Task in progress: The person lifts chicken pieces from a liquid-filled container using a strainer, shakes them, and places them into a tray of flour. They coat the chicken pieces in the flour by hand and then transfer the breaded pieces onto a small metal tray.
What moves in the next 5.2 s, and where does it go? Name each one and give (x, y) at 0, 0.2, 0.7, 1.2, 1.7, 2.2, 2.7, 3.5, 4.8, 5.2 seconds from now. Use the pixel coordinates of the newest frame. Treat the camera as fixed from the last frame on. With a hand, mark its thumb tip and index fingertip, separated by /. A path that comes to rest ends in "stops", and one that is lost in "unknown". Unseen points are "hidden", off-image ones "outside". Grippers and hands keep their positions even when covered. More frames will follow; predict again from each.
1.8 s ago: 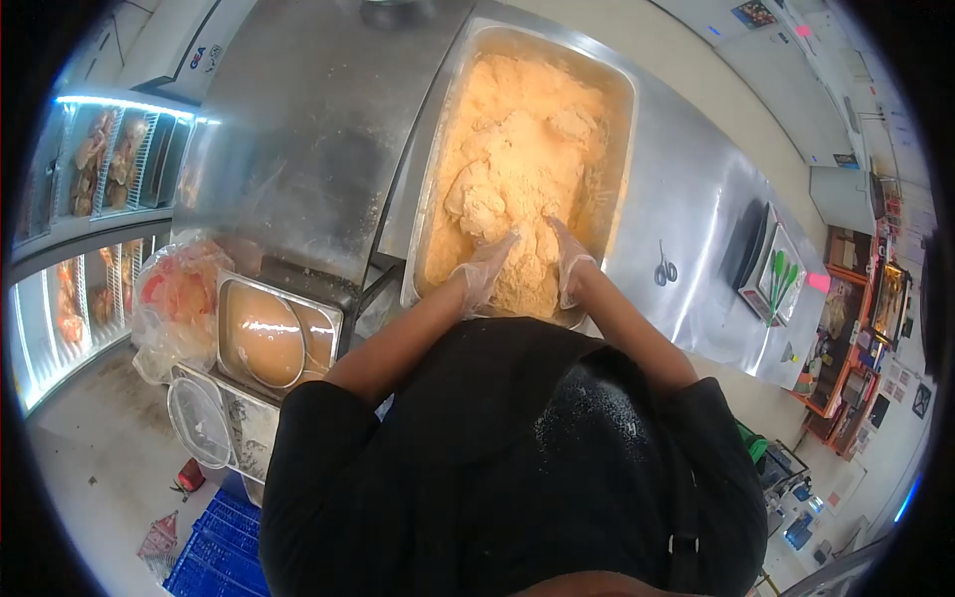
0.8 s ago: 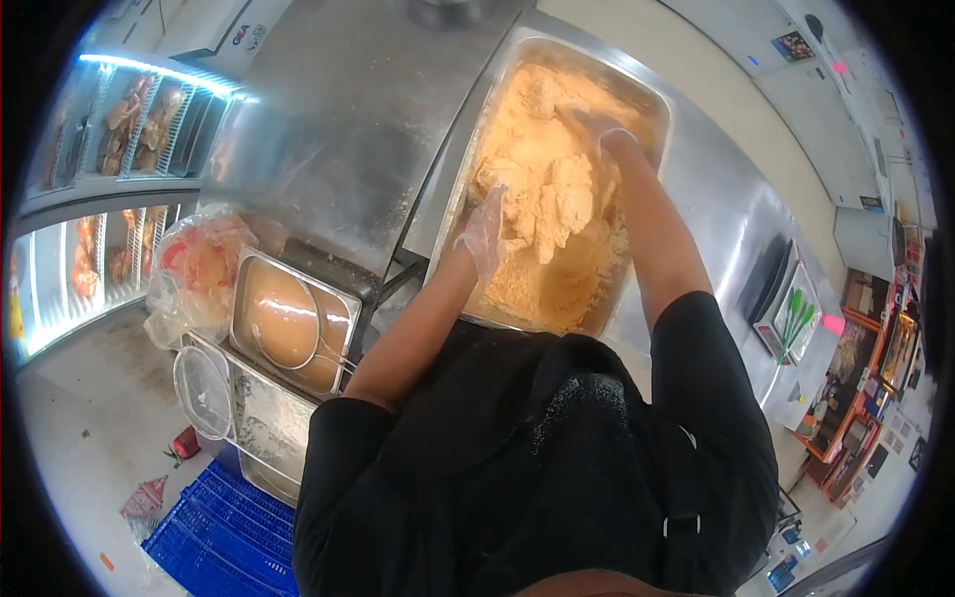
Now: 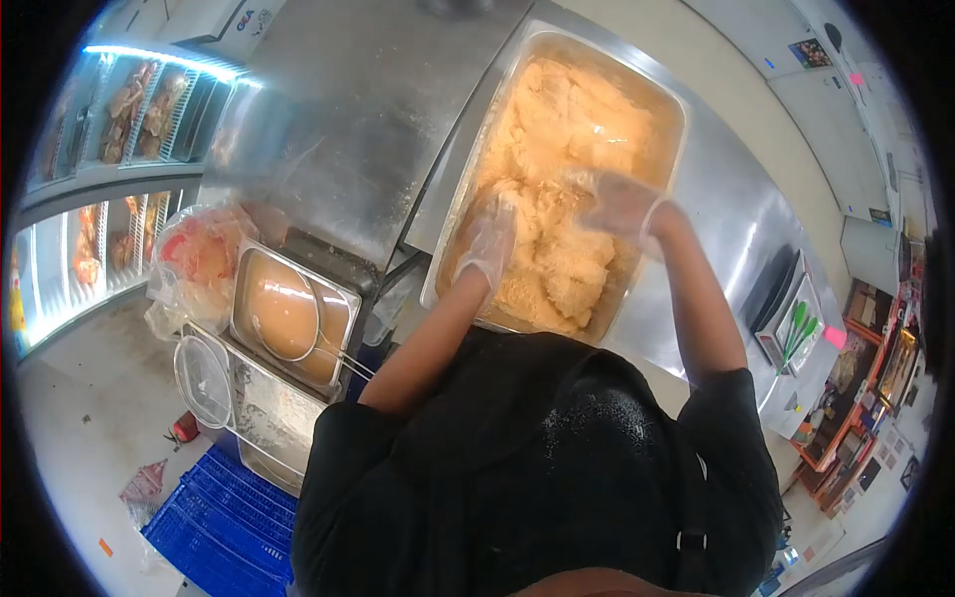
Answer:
left hand: (508, 203)/(510, 196) (495, 234)/(490, 245) (494, 210)/(531, 211) (509, 230)/(517, 210) (504, 224)/(504, 224) (541, 205)/(548, 204) (522, 227)/(519, 194) (571, 200)/(581, 201) (482, 341)/(482, 320) (209, 429)/(217, 428)
right hand: (581, 205)/(576, 180) (563, 98)/(573, 82) (520, 156)/(528, 144) (548, 227)/(548, 182) (573, 175)/(590, 178) (577, 196)/(567, 199) (598, 232)/(597, 202) (595, 205)/(556, 199) (606, 212)/(603, 199) (329, 337)/(337, 323)

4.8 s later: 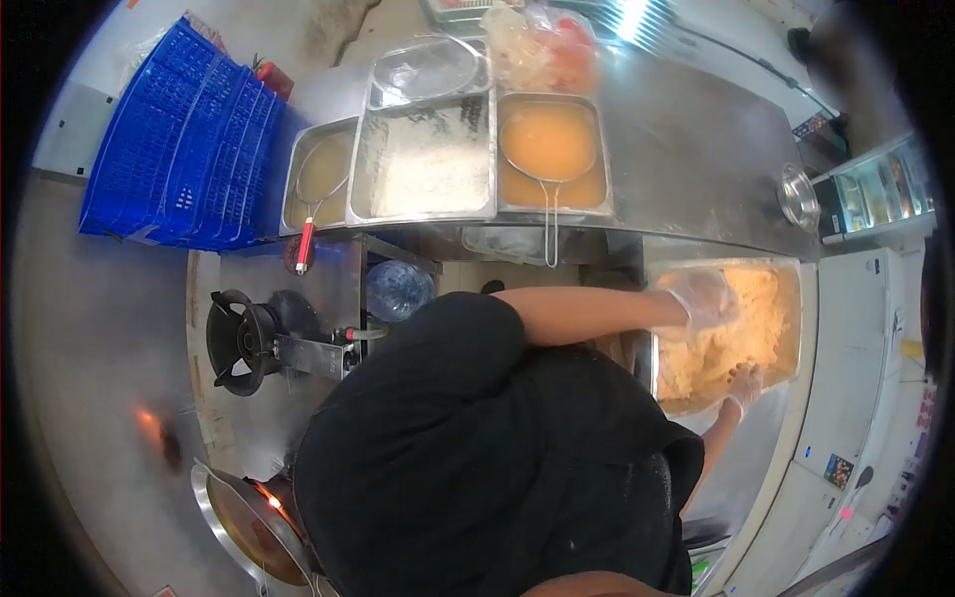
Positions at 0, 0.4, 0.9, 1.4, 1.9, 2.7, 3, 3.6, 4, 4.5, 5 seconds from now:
small metal tray: (430, 75) (430, 75) (425, 74) (436, 72) (754, 241) (777, 322) stops
round wire mesh sieve: (425, 72) (423, 67) (396, 82) (375, 189) (416, 156) stops
breaded chicken piece: hidden hidden hidden hidden hidden hidden hidden hidden (693, 300) (708, 289) (779, 308)
breaded chicken piece: hidden hidden hidden hidden hidden hidden (716, 331) (724, 360) (714, 376) (734, 375) (777, 350)
left hand: (729, 308)/(720, 306) (405, 72)/(395, 83) (354, 88)/(359, 99) (328, 201)/(331, 211) (375, 162)/(375, 180) (723, 319)/(730, 305) (716, 332)/(716, 310) (703, 342)/(717, 328) (702, 322)/(721, 311) (719, 332)/(731, 317) (789, 321)/(790, 298)
right hand: (744, 358)/(745, 353) (665, 199)/(665, 203) (451, 90)/(434, 106) (450, 84)/(442, 88) (724, 279)/(732, 274) (760, 347)/(756, 334) (725, 342)/(733, 328) (745, 373)/(750, 374) (735, 380)/(742, 379) (745, 381)/(744, 381) (786, 370)/(789, 370)

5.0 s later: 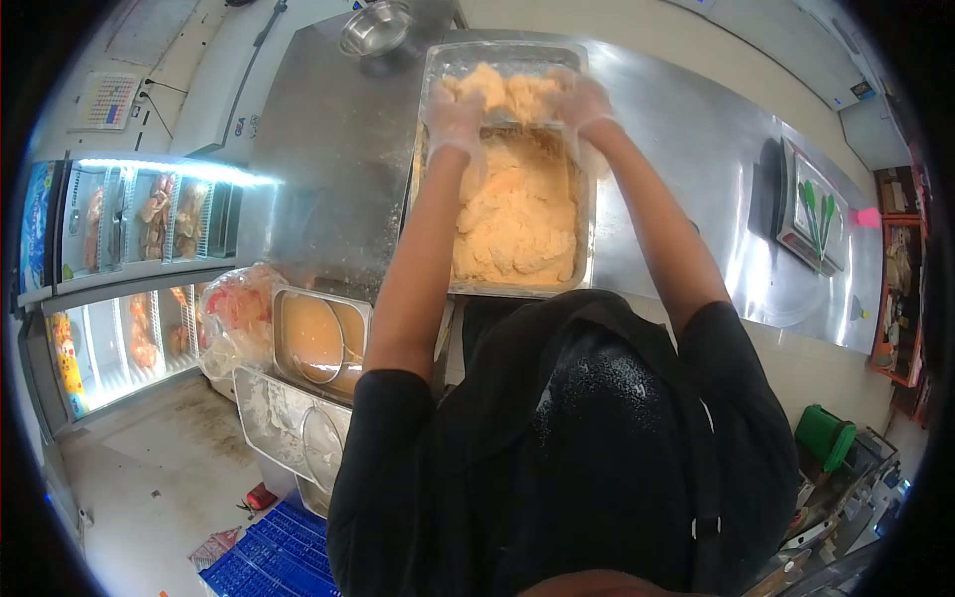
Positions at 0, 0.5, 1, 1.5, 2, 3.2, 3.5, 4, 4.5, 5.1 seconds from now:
breaded chicken piece: (533, 96) (542, 79) (542, 79) (542, 79) (542, 79) (542, 79) (542, 79) hidden hidden hidden
breaded chicken piece: hidden (478, 201) (448, 203) (490, 177) (488, 58) stops
breaded chicken piece: hidden (528, 174) (540, 163) (516, 176) (521, 87) (521, 87) (521, 87) hidden hidden hidden
breaded chicken piece: hidden hidden hidden hidden hidden (452, 195) (476, 192) (473, 76) (470, 85) (470, 85)
breaded chicken piece: hidden hidden hidden hidden hidden (549, 179) (513, 184) (522, 78) (521, 86) (521, 86)
left hand: (480, 96)/(455, 89) (485, 213)/(478, 193) (458, 211)/(443, 194) (503, 183)/(495, 166) (491, 146)/(495, 125) (476, 202)/(462, 188) (489, 198)/(481, 181) (462, 101)/(448, 86) (502, 245)/(492, 225) (462, 223)/(436, 207)
right hand: (549, 100)/(555, 87) (544, 179)/(528, 174) (542, 162)/(537, 145) (524, 177)/(523, 166) (557, 128)/(558, 113) (544, 186)/(549, 172) (514, 193)/(519, 188) (531, 74)/(536, 64) (506, 159)/(492, 135) (520, 168)/(525, 161)

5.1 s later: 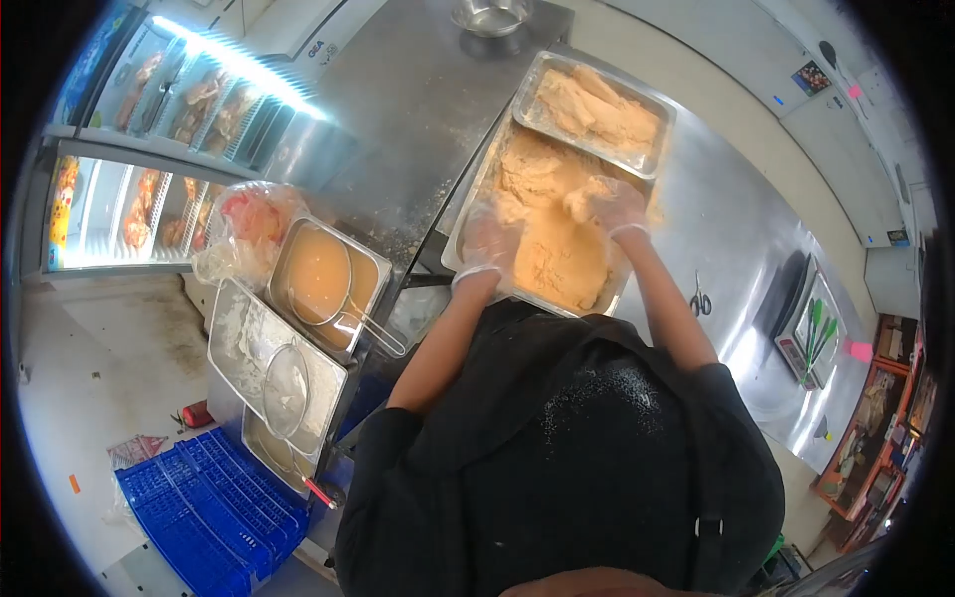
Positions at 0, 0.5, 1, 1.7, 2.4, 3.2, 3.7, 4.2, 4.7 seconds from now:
breaded chicken piece: (504, 209) (565, 190) (554, 119) stops
breaded chicken piece: (585, 200) (607, 204) (628, 151) stops
breaded chicken piece: hidden hidden hidden (529, 159) (551, 182) (586, 100) stops
breaded chicken piece: hidden hidden hidden (551, 170) (589, 195) (629, 127) stops
breaded chicken piece: hidden hidden hidden hidden hidden hidden hidden (514, 176) (554, 196)
breaded chicken piece: hidden hidden hidden hidden hidden hidden hidden (579, 183) (584, 208)
left hand: (520, 221)/(500, 197) (574, 208)/(571, 182) (544, 131)/(540, 118) (537, 170)/(529, 163) (559, 197)/(547, 188) (560, 130)/(555, 120) (525, 176)/(507, 187) (523, 188)/(498, 189) (557, 206)/(545, 203)
right hand: (587, 193)/(592, 188) (606, 207)/(607, 194) (651, 144)/(651, 140) (540, 189)/(544, 176) (576, 203)/(583, 209) (644, 132)/(648, 135) (587, 176)/(592, 178) (588, 184)/(595, 183) (583, 202)/(589, 204)

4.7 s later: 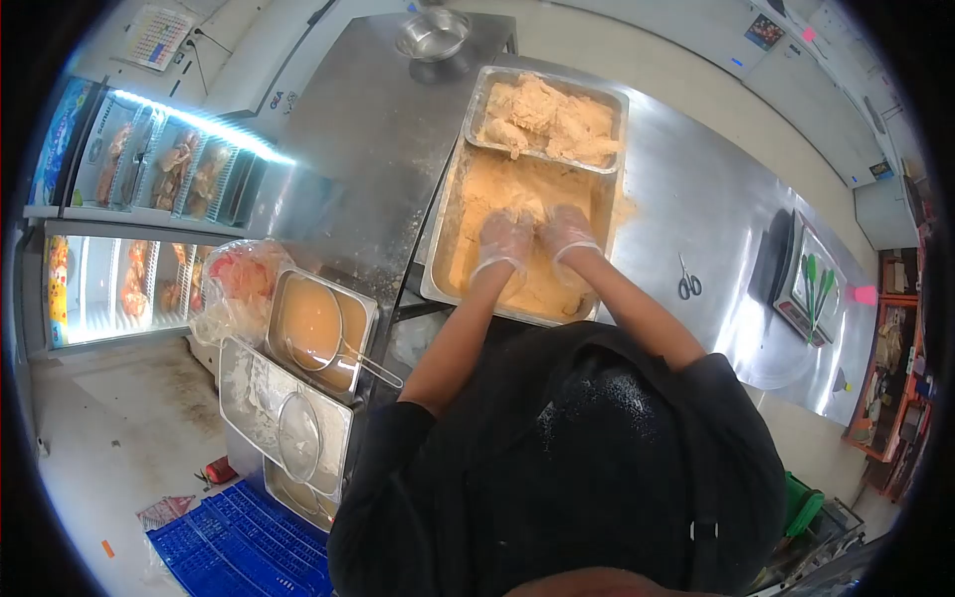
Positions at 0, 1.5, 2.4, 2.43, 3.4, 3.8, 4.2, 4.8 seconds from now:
breaded chicken piece: (519, 209) hidden hidden hidden (491, 214) (485, 110) (503, 103) (503, 103)
breaded chicken piece: (549, 215) hidden hidden hidden (537, 188) (596, 116) stops
left hand: (523, 218)/(511, 217) (428, 380)/(422, 377) (435, 376)/(430, 373) (435, 373)/(431, 369) (485, 228)/(479, 221) (480, 115)/(473, 106) (489, 127)/(484, 124) (489, 251)/(490, 247)
right hand: (547, 210)/(554, 210) (395, 382)/(381, 379) (407, 346)/(393, 341) (408, 342)/(393, 336) (553, 191)/(551, 173) (601, 110)/(599, 109) (605, 115)/(610, 106) (525, 233)/(534, 204)

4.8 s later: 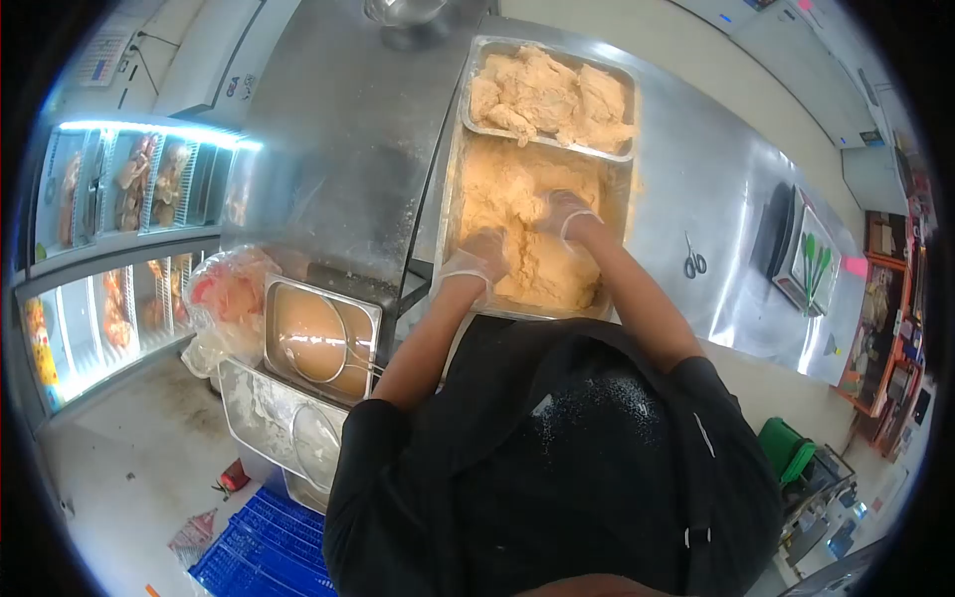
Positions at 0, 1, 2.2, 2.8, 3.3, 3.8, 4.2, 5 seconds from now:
breaded chicken piece: (531, 209) (551, 211) hidden hidden hidden hidden hidden hidden
breaded chicken piece: hidden hidden hidden (560, 244) (567, 199) (579, 202) (563, 199) hidden
breaded chicken piece: hidden hidden hidden hidden hidden (547, 238) (518, 194) hidden
left hand: (497, 246)/(497, 239) (527, 216)/(513, 192) (549, 242)/(547, 215) (545, 255)/(535, 223) (578, 277)/(581, 256) (549, 243)/(541, 217) (533, 204)/(522, 195) (509, 111)/(503, 90)
right hand: (535, 224)/(540, 189) (547, 218)/(556, 210) (583, 230)/(576, 211) (575, 257)/(575, 223) (573, 210)/(584, 188) (585, 212)/(605, 190) (554, 213)/(561, 210) (625, 131)/(636, 128)

